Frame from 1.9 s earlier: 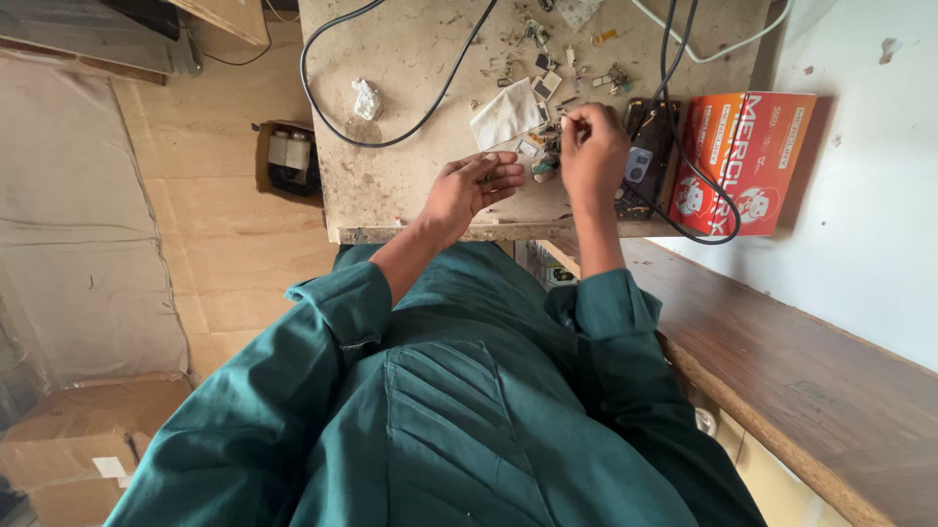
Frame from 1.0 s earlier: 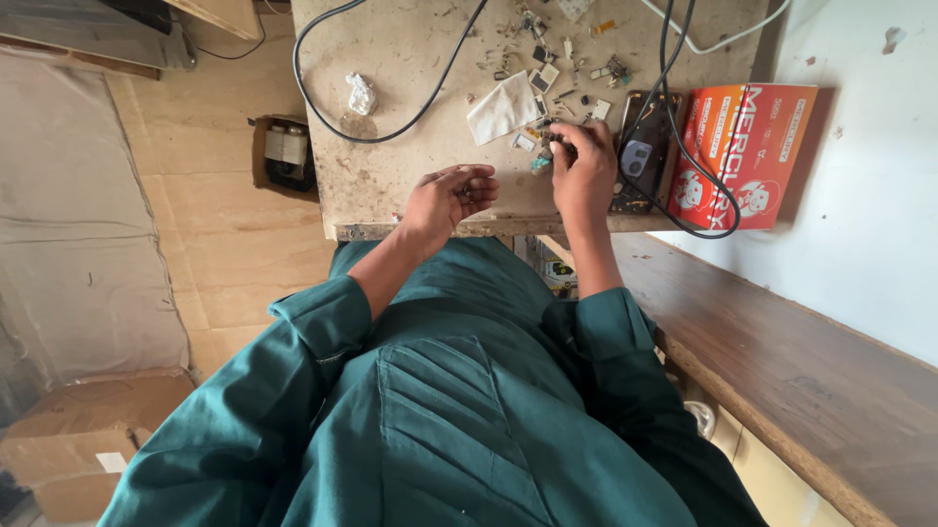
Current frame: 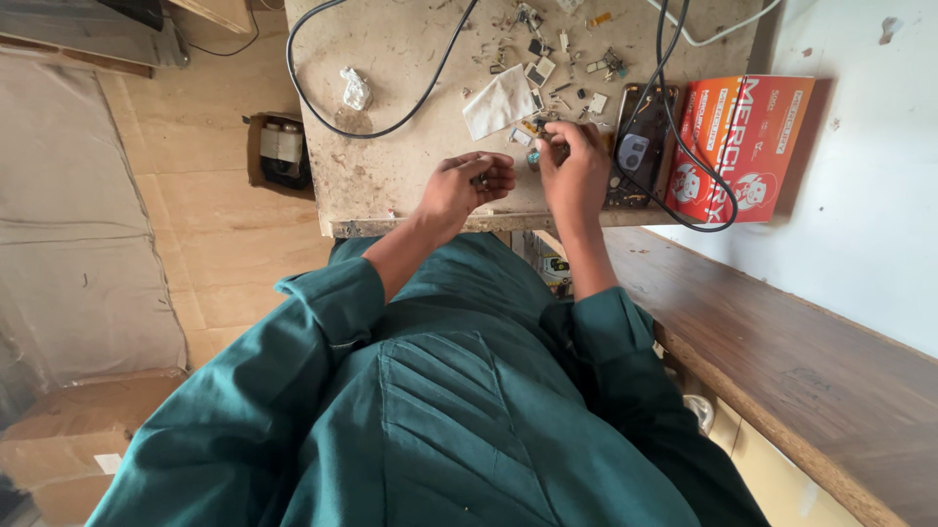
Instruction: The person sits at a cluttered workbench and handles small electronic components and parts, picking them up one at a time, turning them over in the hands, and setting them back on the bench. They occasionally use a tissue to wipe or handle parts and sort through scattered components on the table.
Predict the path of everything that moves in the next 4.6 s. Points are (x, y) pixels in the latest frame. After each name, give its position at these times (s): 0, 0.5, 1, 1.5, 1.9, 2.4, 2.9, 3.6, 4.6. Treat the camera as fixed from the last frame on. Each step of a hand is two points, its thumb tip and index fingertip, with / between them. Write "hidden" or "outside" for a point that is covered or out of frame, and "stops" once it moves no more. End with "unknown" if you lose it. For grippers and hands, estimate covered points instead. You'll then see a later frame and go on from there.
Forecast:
handful of small electronic scraps: (482, 179) (482, 178) (464, 187) (467, 189) (490, 195) (465, 193) (480, 193) (451, 195) (460, 191)
left hand: (485, 158)/(507, 164) (482, 151)/(508, 153) (456, 153)/(483, 170) (468, 160)/(488, 171) (484, 163)/(511, 176) (467, 169)/(487, 179) (476, 158)/(505, 173) (457, 172)/(466, 189) (462, 163)/(491, 169)
right hand: (542, 141)/(551, 128) (536, 156)/(548, 154) (556, 163)/(560, 150) (554, 160)/(567, 156) (522, 185)/(527, 180) (541, 162)/(553, 147) (499, 199)/(501, 186) (555, 126)/(563, 118) (550, 120)/(553, 113)

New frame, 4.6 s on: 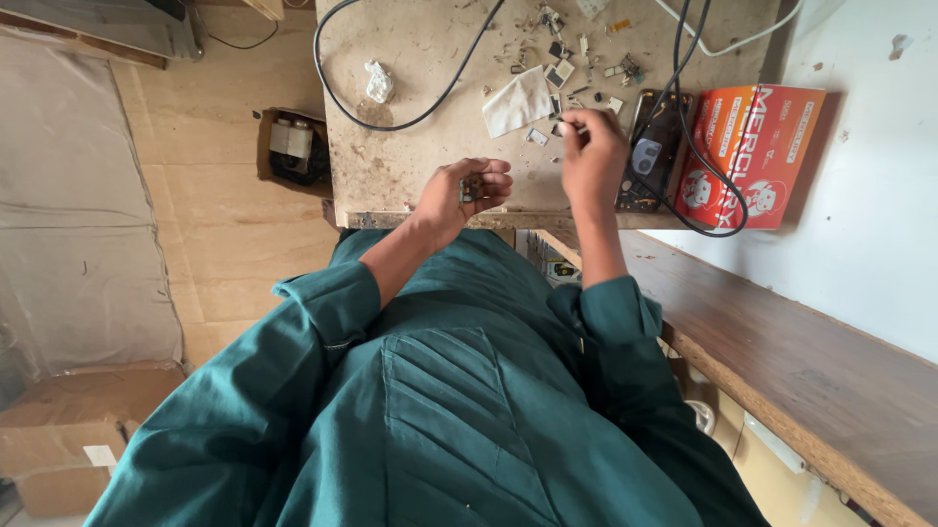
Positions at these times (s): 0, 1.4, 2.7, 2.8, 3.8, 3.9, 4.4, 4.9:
white tissue sheet: (517, 102) (517, 102) (535, 117) (521, 121) (461, 84) stops
square white and black module: (560, 73) (560, 73) (560, 73) (560, 73) (560, 86) (541, 115) (474, 179) (463, 172)
handful of small electronic scraps: (472, 189) (488, 182) (471, 174) (473, 173) (456, 172) (467, 168) (473, 184) (462, 177)
left hand: (475, 161)/(503, 168) (495, 152)/(510, 169) (476, 141)/(497, 154) (478, 139)/(499, 157) (461, 141)/(481, 152) (467, 133)/(493, 146) (482, 153)/(497, 167) (467, 147)/(484, 157)
right hand: (563, 123)/(568, 115) (562, 124)/(569, 121) (558, 119)/(563, 107) (542, 134)/(544, 124) (552, 87)/(563, 78) (534, 118)/(543, 104) (553, 24)/(564, 11) (556, 52)/(566, 38)

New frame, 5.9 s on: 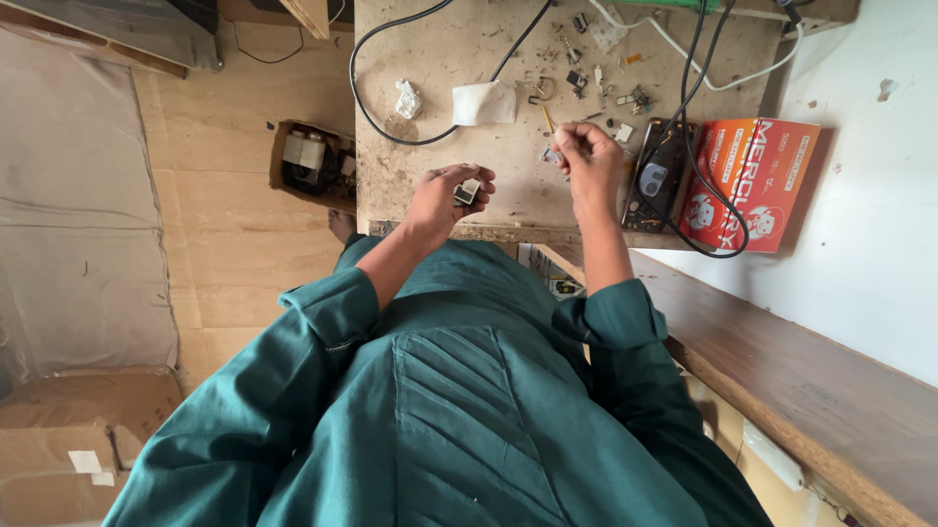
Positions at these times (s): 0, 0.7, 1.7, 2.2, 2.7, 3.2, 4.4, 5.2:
square white and black module: (467, 190) (465, 200) hidden hidden hidden hidden hidden (432, 181)
handful of small electronic scraps: (465, 195) (464, 204) hidden hidden hidden hidden hidden (431, 186)
left hand: (471, 168)/(488, 179) (470, 175)/(488, 186) (518, 174)/(515, 179) (520, 175)/(521, 184) (515, 177)/(515, 186) (516, 184)/(514, 194) (471, 171)/(472, 181) (435, 155)/(450, 163)
right hand: (558, 134)/(557, 133) (545, 161)/(544, 149) (524, 182)/(521, 179) (536, 181)/(530, 177) (528, 183)/(532, 173) (522, 188)/(521, 182) (550, 152)/(553, 145) (557, 153)/(563, 151)

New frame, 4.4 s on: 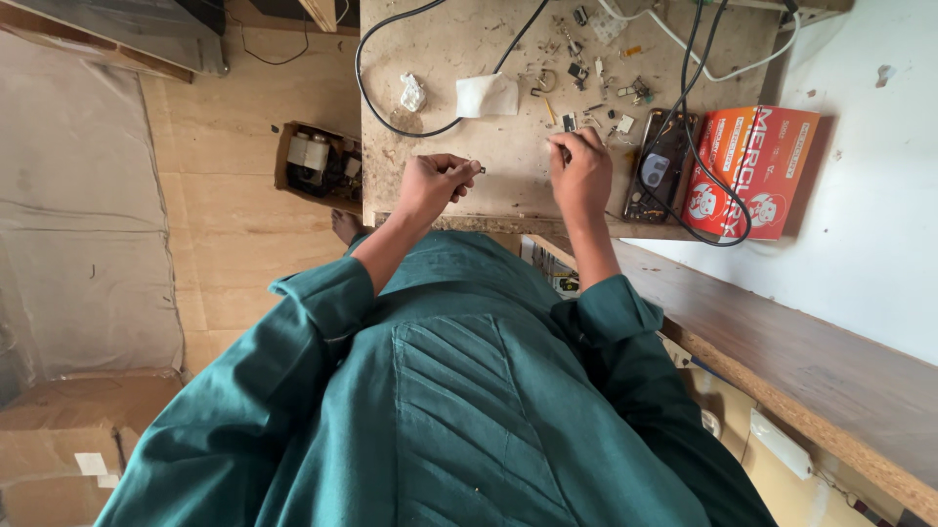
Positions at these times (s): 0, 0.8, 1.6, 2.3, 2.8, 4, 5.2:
square white and black module: hidden (436, 174) (479, 195) (461, 199) (460, 200) (435, 207) (391, 237)
handful of small electronic scraps: hidden (435, 180) (477, 202) (459, 206) (458, 208) (435, 215) (392, 244)
thin yellow strip: (551, 110) (551, 110) (551, 110) (551, 110) (549, 112) (462, 164) hidden
left hand: (475, 164)/(475, 175) (439, 149)/(453, 156) (486, 171)/(496, 193) (466, 174)/(478, 194) (465, 177)/(476, 196) (431, 184)/(451, 195) (380, 217)/(402, 225)
right hand: (553, 146)/(555, 138) (559, 147)/(566, 144) (547, 138)/(550, 130) (560, 118)/(562, 111) (559, 116)/(563, 120) (472, 163)/(474, 155) (453, 206)/(438, 203)

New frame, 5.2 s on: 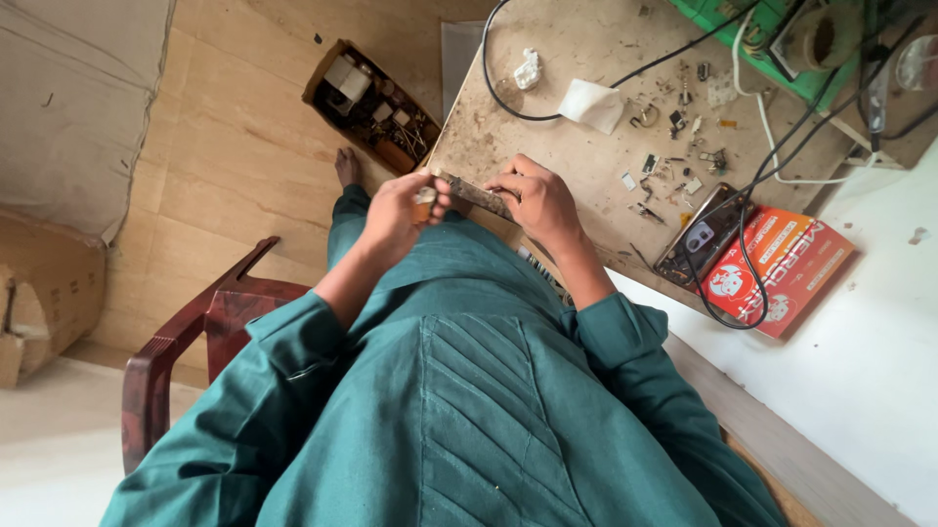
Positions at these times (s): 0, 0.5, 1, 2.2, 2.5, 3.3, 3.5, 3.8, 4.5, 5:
handful of small electronic scraps: (424, 203) (425, 216) (395, 163) hidden hidden hidden hidden hidden hidden hidden
thin metal strip: hidden hidden hidden hidden hidden (660, 80) (659, 96) (631, 119) (631, 141) (581, 145)
left hand: (423, 172)/(441, 189) (419, 180)/(444, 198) (382, 137)/(408, 143) (444, 126)/(462, 121) (489, 143)/(501, 143) (586, 132)/(588, 145) (589, 121)/(593, 131) (611, 115)/(620, 117) (584, 140)/(602, 130) (566, 127)/(580, 142)
right hand: (499, 192)/(488, 183) (452, 210)/(446, 197) (488, 190)/(484, 184) (680, 123)/(689, 124) (670, 111)/(682, 116) (656, 88)/(671, 90) (659, 95)/(670, 98) (632, 134)/(637, 130) (630, 149)/(626, 146) (591, 155)/(595, 153)

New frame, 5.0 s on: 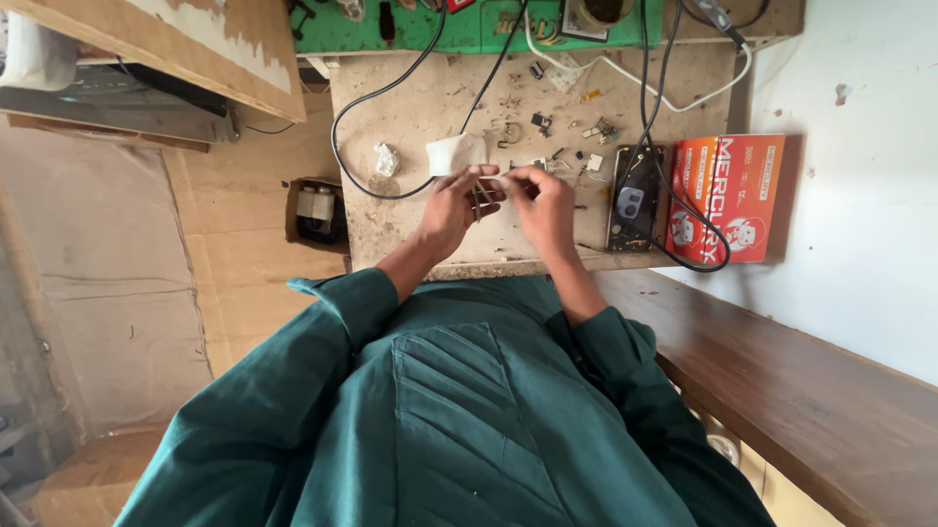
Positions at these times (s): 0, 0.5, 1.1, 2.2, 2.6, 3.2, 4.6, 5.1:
thin metal strip: (494, 177) (462, 214) (471, 220) (464, 222) (476, 214) (470, 230) (469, 230) (479, 230)
left hand: (474, 170)/(494, 174) (466, 183)/(477, 187) (475, 190)/(486, 192) (465, 191)/(482, 199) (473, 182)/(494, 190) (474, 193)/(484, 210) (467, 192)/(484, 207) (478, 191)/(495, 206)
right hand: (506, 181)/(510, 177) (516, 175)/(520, 171) (515, 169)/(517, 164) (541, 117)/(555, 112) (539, 141)/(546, 141) (546, 142)/(554, 134) (544, 135)/(550, 135) (571, 159)/(567, 145)

